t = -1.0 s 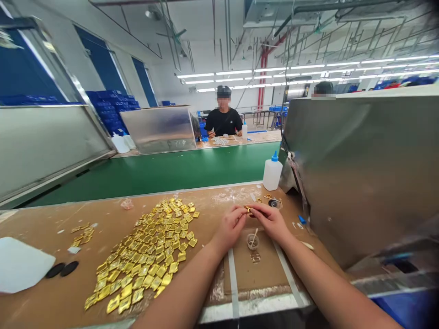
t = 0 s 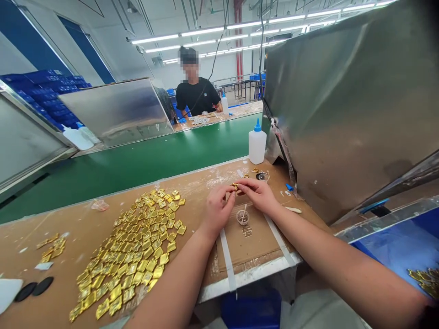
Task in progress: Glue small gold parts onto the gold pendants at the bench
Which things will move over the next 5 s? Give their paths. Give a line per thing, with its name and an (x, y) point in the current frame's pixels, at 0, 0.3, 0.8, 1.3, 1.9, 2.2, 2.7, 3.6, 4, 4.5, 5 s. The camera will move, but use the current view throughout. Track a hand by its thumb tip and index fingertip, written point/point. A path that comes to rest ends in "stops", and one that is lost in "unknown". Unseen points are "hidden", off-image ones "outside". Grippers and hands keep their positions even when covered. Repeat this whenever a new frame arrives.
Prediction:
square gold pendant: (235, 186) (237, 186) (237, 191) (235, 191) (232, 193) (233, 193) (233, 194) (228, 219) (233, 200) (211, 175) hidden
left hand: (234, 193)/(237, 192) (236, 194)/(231, 185) (239, 197)/(237, 190) (236, 196)/(236, 191) (234, 195)/(232, 190) (233, 195)/(231, 192) (232, 195)/(232, 193) (232, 231)/(222, 222) (236, 208)/(232, 201) (187, 181)/(196, 180) (198, 179)/(207, 182)
right hand: (237, 185)/(232, 185) (239, 183)/(235, 182) (237, 188)/(235, 187) (236, 189)/(233, 191) (235, 193)/(230, 189) (234, 192)/(230, 190) (235, 192)/(230, 190) (245, 190)/(240, 191) (232, 199)/(237, 198) (211, 173)/(215, 171) (249, 146)/(261, 138)

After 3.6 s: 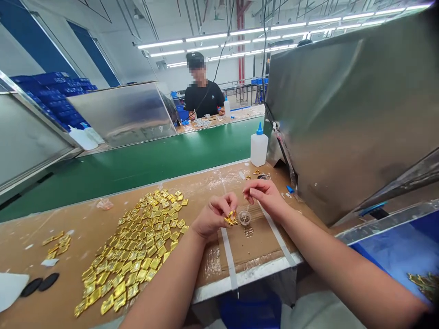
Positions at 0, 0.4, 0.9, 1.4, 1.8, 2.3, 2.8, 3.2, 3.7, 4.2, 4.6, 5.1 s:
square gold pendant: (231, 218) (244, 199) (222, 174) hidden hidden hidden hidden hidden hidden hidden hidden hidden
white glue bottle with blue nozzle: (259, 147) (259, 147) (259, 147) (258, 148) (254, 139) (294, 225) (282, 224) (286, 219) (288, 217) stops
left hand: (235, 230)/(226, 222) (239, 208)/(235, 202) (192, 181)/(200, 181) (203, 180)/(211, 183) (203, 181)/(210, 183) (202, 181)/(208, 184) stops
right hand: (248, 191)/(243, 192) (236, 199)/(239, 199) (214, 175)/(218, 173) (251, 149)/(263, 141) (244, 143)/(258, 132) (284, 236)/(280, 206) (287, 238)/(272, 215) (288, 231)/(276, 209) stops

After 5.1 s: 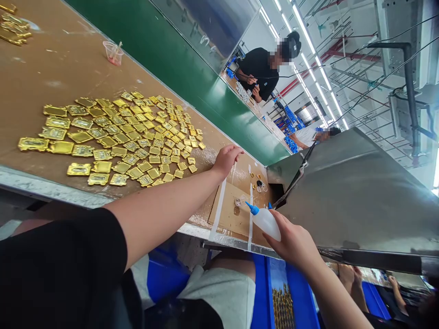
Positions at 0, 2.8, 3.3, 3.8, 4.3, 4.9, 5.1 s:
white glue bottle with blue nozzle: (266, 222) (277, 164) stops
small gold rings: (255, 181) (255, 181) (255, 181) (255, 181) (257, 176) (264, 180) (283, 197)

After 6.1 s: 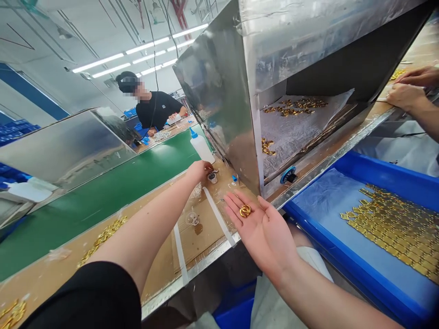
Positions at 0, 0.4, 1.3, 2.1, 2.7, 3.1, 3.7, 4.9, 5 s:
small gold rings: (245, 211) (245, 215) (235, 224) (263, 263) (320, 232) hidden hidden hidden hidden
left hand: (212, 170)/(212, 170) (207, 170)/(208, 167) (215, 222)/(225, 210) (213, 165)/(208, 163) (187, 194)/(189, 188) unknown
right hand: (255, 196)/(239, 188) (259, 200)/(245, 193) (235, 211)/(227, 207) (256, 252)/(250, 248) (318, 220)/(314, 212) unknown

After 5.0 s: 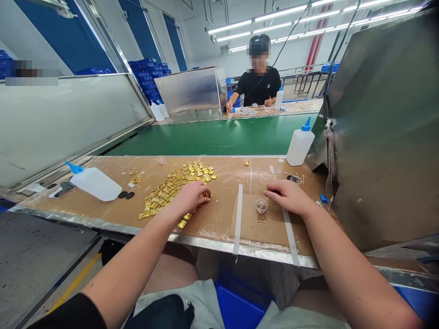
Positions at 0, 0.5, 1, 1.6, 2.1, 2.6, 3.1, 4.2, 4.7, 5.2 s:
square gold pendant: (207, 196) (224, 178) (241, 160) (253, 171) (257, 174) (259, 178) (261, 180) (263, 186) stops
thin glue applicator stick: (265, 201) (265, 201) (265, 201) (265, 201) (263, 204) (262, 202) (262, 201) (269, 181) stops
left hand: (212, 199)/(210, 198) (226, 181)/(223, 180) (239, 155)/(238, 159) (257, 171)/(252, 170) (260, 177)/(262, 171) (262, 182)/(265, 174) (264, 184)/(265, 177) (267, 192)/(268, 184) stops
right hand: (264, 193)/(278, 199) (263, 191)/(277, 198) (261, 192)/(275, 199) (261, 198)/(276, 202) (262, 201)/(279, 205) (261, 200)/(275, 203) (265, 200)/(277, 203) (274, 177)/(281, 187) stops

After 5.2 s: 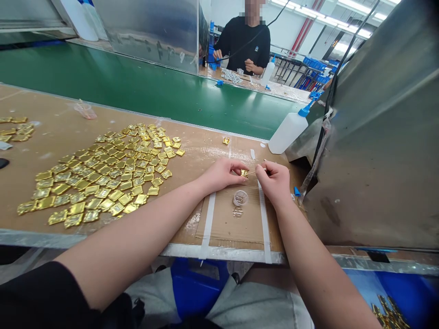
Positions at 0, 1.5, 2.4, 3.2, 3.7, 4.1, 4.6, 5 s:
square gold pendant: (244, 173) (244, 174) (243, 173) (239, 169) (241, 169) (244, 166) (243, 157) (243, 157)
thin glue applicator stick: (252, 169) (252, 171) (242, 194) stops
small gold part: hidden hidden hidden hidden hidden (317, 284) (267, 148) (270, 153)
left hand: (248, 181)/(250, 172) (247, 182)/(249, 173) (244, 179)/(247, 171) (248, 177)/(237, 165) (251, 178)/(242, 166) (250, 174)/(248, 164) (245, 164)/(248, 152) (246, 163)/(248, 152)
right hand: (258, 168)/(267, 179) (258, 168)/(266, 179) (242, 190)/(260, 196) outside unknown

